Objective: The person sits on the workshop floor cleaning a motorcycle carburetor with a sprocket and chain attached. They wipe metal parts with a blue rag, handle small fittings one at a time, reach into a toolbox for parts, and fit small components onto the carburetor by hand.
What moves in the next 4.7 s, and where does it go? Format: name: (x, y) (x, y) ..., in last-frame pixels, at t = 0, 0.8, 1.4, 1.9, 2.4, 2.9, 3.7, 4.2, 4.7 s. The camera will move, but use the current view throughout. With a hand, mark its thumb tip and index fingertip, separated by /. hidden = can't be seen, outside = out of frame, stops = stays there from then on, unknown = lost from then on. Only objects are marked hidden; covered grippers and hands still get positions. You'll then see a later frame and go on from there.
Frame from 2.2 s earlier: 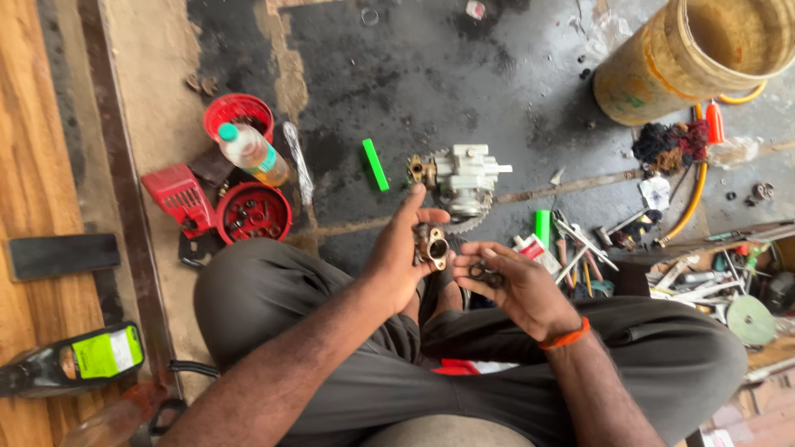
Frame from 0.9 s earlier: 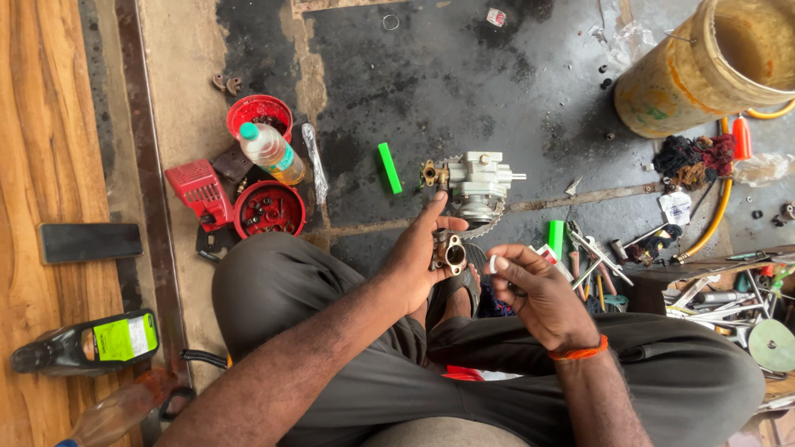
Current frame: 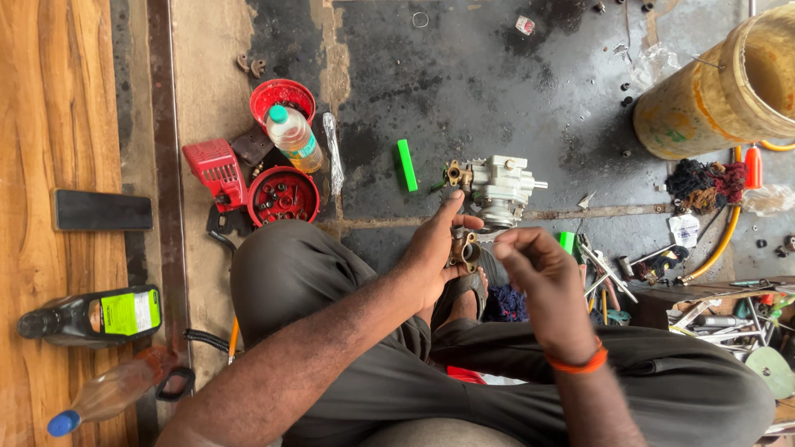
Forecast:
thick black rubber seal: hidden (497, 257) (496, 253) (463, 256) hidden hidden hidden hidden hidden
thin black rubber ring: hidden hidden hidden hidden hidden hidden hidden (498, 256) (465, 254)
left hand: (456, 196)/(476, 229) (451, 196)/(470, 226) (455, 201)/(473, 232) (453, 207)/(467, 235) (454, 208)/(466, 232) (463, 219)/(469, 240) (447, 204)/(460, 226) (457, 213)/(465, 235) (459, 219)/(465, 240)
right hand: (501, 250)/(498, 243) (508, 259)/(493, 244) (501, 262)/(499, 255) (469, 271)/(472, 259) (465, 273)/(472, 261) (463, 275)/(472, 269) (497, 273)/(493, 263) (510, 272)/(500, 261) (464, 275)/(468, 261)

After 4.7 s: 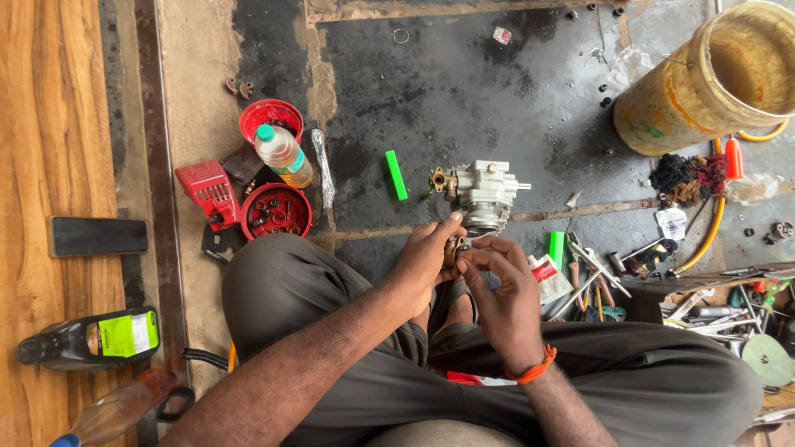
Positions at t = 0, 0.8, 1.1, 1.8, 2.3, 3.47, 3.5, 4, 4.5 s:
brass flanged cylinder fitting: (456, 252) (467, 268) (468, 265) hidden hidden hidden hidden hidden hidden
dark blue rag: (495, 297) (495, 297) (495, 297) (495, 297) (495, 297) (471, 250) (470, 244) (495, 174) (505, 183)
left hand: (454, 217)/(462, 237) (476, 229)/(477, 248) (478, 230)/(481, 243) (391, 97)/(410, 81) (219, 205)/(216, 211) (239, 139)/(237, 144) (230, 132)/(231, 137) (458, 138)/(457, 144) (495, 149)/(504, 160)
right hand: (463, 269)/(465, 256) (471, 271)/(475, 267) (471, 271)/(475, 268) (549, 182)/(554, 183) (520, 226)/(517, 231) (469, 242)/(470, 223) (468, 238)/(471, 216) (514, 189)/(520, 144) (527, 182)/(537, 147)

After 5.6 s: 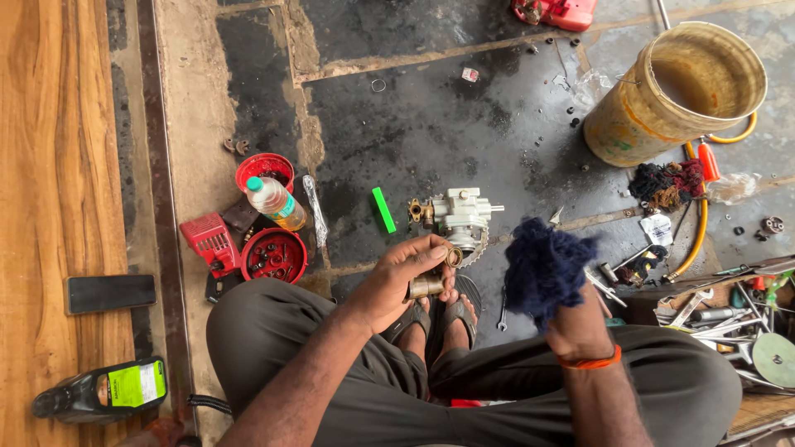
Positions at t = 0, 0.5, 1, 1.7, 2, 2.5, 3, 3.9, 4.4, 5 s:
brass flanged cylinder fitting: (425, 287) (422, 286) (426, 275) (439, 288) (444, 293) hidden hidden hidden hidden (409, 265)
dark blue rag: (547, 267) (458, 283) (466, 280) (465, 270) (476, 273) (467, 270) (467, 275) (478, 278) (469, 271) (478, 292)
brass ring: (452, 256) (450, 250) (448, 244) hidden hidden hidden hidden hidden hidden (422, 234)
left hand: (438, 249)/(449, 260) (438, 250)/(451, 254) (440, 238)/(449, 249) (455, 261)/(460, 265) (460, 256)/(467, 262) (456, 260)/(452, 265) (441, 255)/(441, 256) (445, 259)/(445, 238) (436, 232)/(436, 255) (417, 221)/(431, 250)
right hand: (555, 254)/(530, 240) (486, 301)/(464, 255) (482, 293)/(468, 258) (461, 284)/(466, 240) (473, 266)/(470, 252) (461, 252)/(452, 243) (447, 272)/(448, 257) (468, 245)/(458, 247) (470, 280)/(446, 245) (469, 280)/(474, 265)

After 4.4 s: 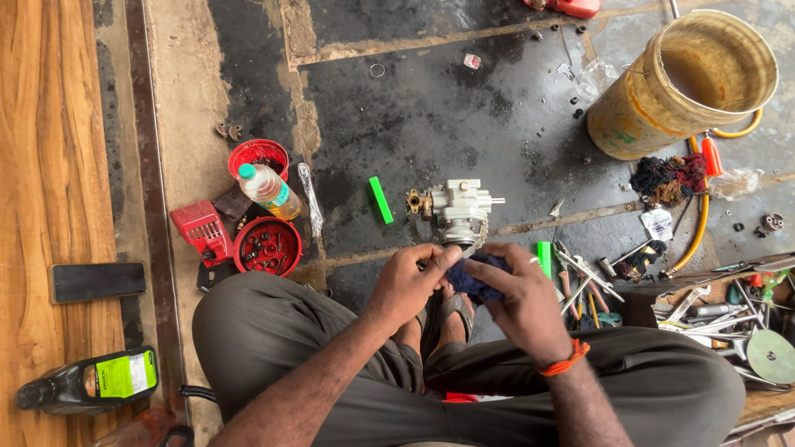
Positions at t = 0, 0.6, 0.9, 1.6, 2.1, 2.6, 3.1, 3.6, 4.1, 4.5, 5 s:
brass flanged cylinder fitting: hidden (426, 282) (431, 282) (433, 269) (430, 265) (433, 262) (365, 207) hidden hidden hidden hidden
dark blue rag: (477, 277) (483, 294) hidden hidden hidden hidden (524, 296) (524, 296) (498, 290) (495, 296) (492, 303)
left hand: (455, 248)/(453, 270) (436, 236)/(448, 265) (434, 241)/(446, 261) (421, 233)/(442, 247) (424, 234)/(440, 243) (427, 233)/(444, 239) (353, 163)/(369, 170) (171, 241)/(170, 245) (230, 224)/(233, 227) (224, 211)/(226, 209) (231, 216)/(218, 211)
right hand: (488, 298)/(466, 263) (481, 289)/(486, 274) (446, 278)/(448, 260) (449, 271)/(449, 262) (429, 284)/(431, 268) (431, 282)/(441, 268) (478, 243)/(476, 237) (486, 219)/(490, 224) (436, 301)/(455, 268) (457, 274)/(457, 254) (455, 274)/(471, 261)

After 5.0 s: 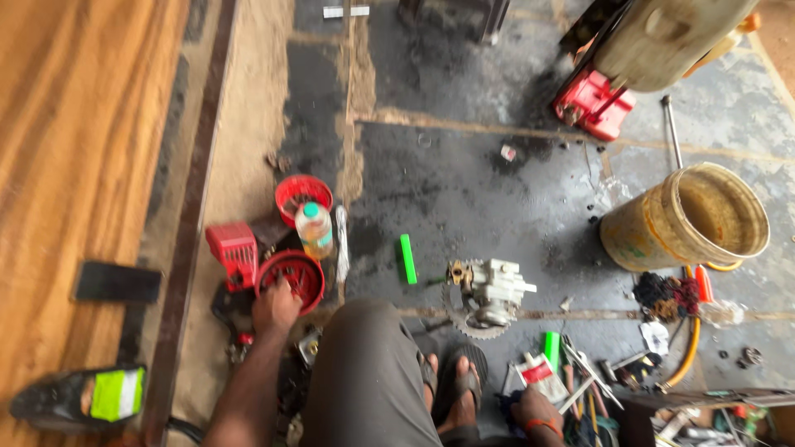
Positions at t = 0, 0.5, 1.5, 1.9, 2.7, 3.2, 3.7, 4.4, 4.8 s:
brass flanged cylinder fitting: hidden (374, 333) (484, 361) (488, 359) (475, 359) (476, 348) (487, 373) (484, 367) (482, 369)
dark blue rag: (512, 416) (544, 352) (502, 360) (485, 367) (473, 371) (516, 365) (497, 369) (490, 366) (502, 365)
left hand: (299, 290)/(288, 282) (397, 301)/(409, 302) (513, 336)/(516, 337) (519, 337)/(517, 340) (509, 336)/(498, 353) (502, 319)/(499, 332) (517, 343)/(514, 361) (511, 340)/(511, 349) (523, 355)/(521, 352)
right hand: (508, 395)/(522, 383) (578, 351)/(549, 344) (546, 380)/(556, 352) (531, 391)/(535, 353) (521, 402)/(513, 350) (571, 357)/(564, 332) (528, 363)/(527, 345) (521, 357)/(520, 335) (531, 345)/(532, 346)

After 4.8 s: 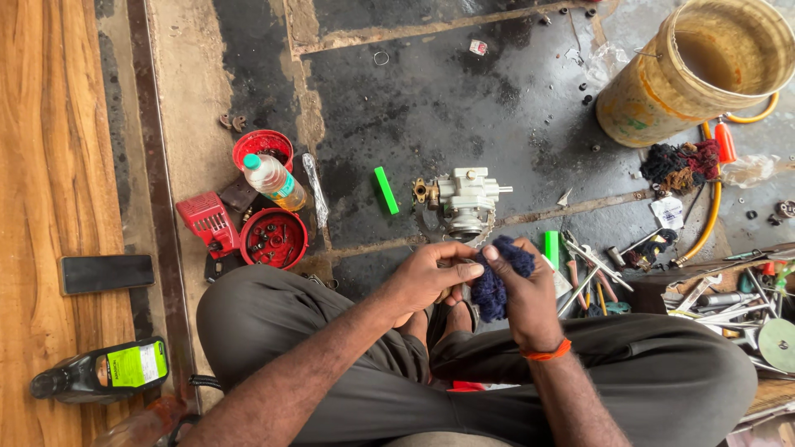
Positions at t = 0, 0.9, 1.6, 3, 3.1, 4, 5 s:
brass flanged cylinder fitting: (435, 288) (433, 292) (432, 283) (432, 287) (431, 286) (434, 267) (453, 263)
dark blue rag: (497, 277) (481, 271) (488, 258) hidden hidden (516, 281) (516, 281)
left hand: (477, 266)/(480, 262) (454, 259)/(457, 265) (454, 248)/(458, 258) (462, 261)/(462, 270) (460, 255)/(461, 266) (439, 233)/(453, 240) (455, 222)/(448, 230)
right hand: (488, 253)/(491, 254) (466, 275)/(476, 247) (497, 261)/(486, 240) (475, 266)/(465, 261) (480, 265)/(469, 261) (435, 286)/(440, 270) (443, 279)/(457, 255)

